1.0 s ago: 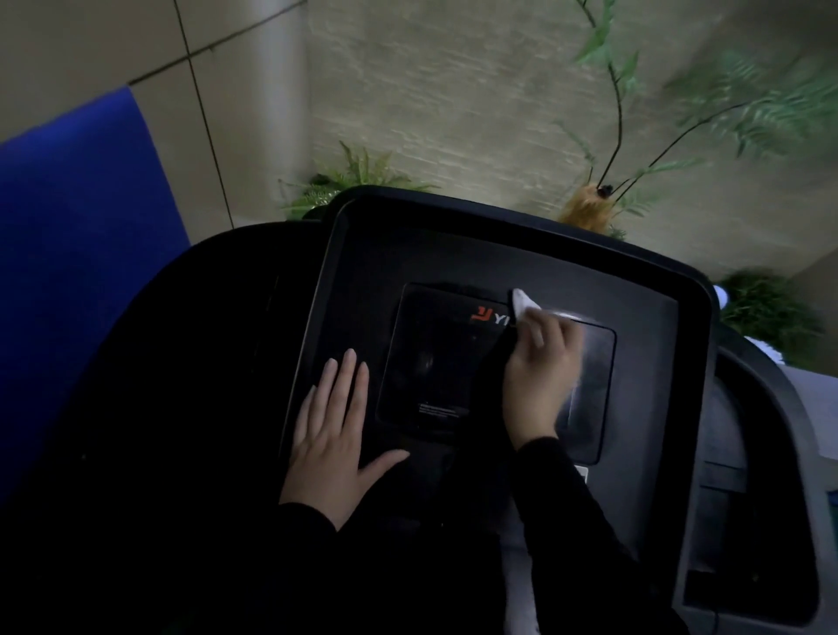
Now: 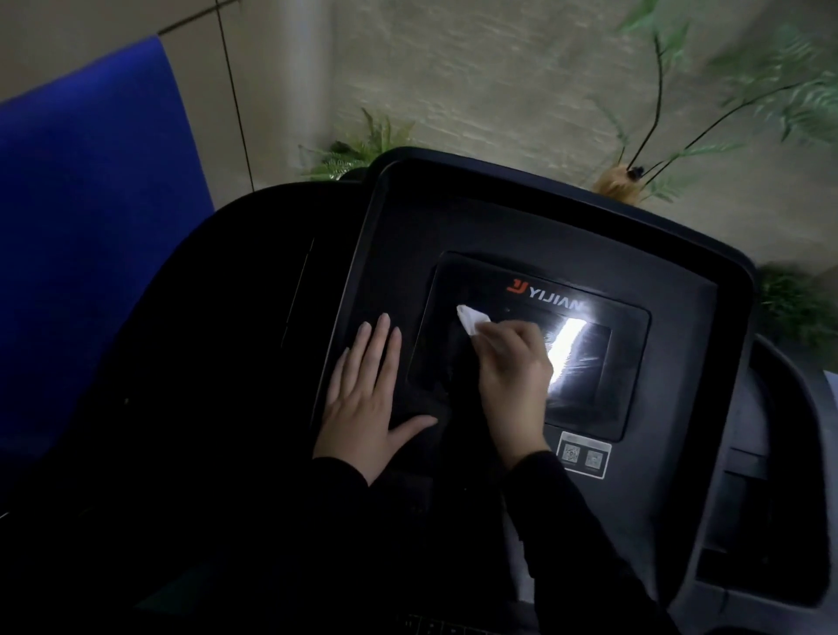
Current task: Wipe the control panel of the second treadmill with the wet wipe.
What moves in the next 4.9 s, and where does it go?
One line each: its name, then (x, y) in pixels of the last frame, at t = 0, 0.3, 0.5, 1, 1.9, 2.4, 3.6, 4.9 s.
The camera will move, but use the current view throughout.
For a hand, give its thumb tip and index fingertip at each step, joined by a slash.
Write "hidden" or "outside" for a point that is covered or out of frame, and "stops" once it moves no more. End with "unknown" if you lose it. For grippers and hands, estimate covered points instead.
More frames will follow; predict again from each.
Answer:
white wet wipe: (473, 319) (415, 377) (519, 377) (526, 397) (480, 436) (503, 478) (509, 430) outside
left hand: (440, 413)/(393, 329) (432, 429)/(397, 325) (438, 435)/(396, 328) (439, 433)/(396, 327) (438, 433)/(398, 329) (438, 435)/(396, 329) (438, 434)/(396, 331) outside
right hand: (483, 341)/(481, 331) (434, 390)/(429, 380) (531, 403)/(526, 393) (545, 425)/(537, 411) (496, 463)/(491, 451) (516, 496)/(514, 492) (522, 454)/(518, 447) outside

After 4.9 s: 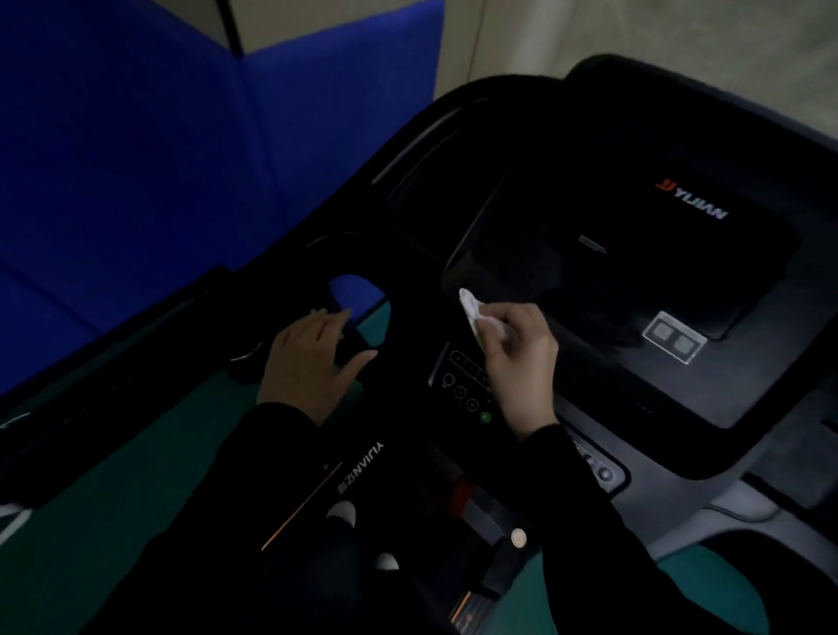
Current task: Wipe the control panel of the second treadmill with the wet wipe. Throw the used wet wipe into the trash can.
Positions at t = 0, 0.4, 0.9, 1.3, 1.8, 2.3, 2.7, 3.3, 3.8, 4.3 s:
white wet wipe: (473, 310) (309, 323) outside outside outside outside outside outside outside (112, 244)
left hand: (377, 345)/(344, 318) (189, 404)/(158, 381) outside outside outside outside outside outside outside (20, 221)/(41, 211)
right hand: (483, 320)/(480, 315) (322, 326)/(318, 322) outside outside outside outside outside outside outside (110, 250)/(112, 251)

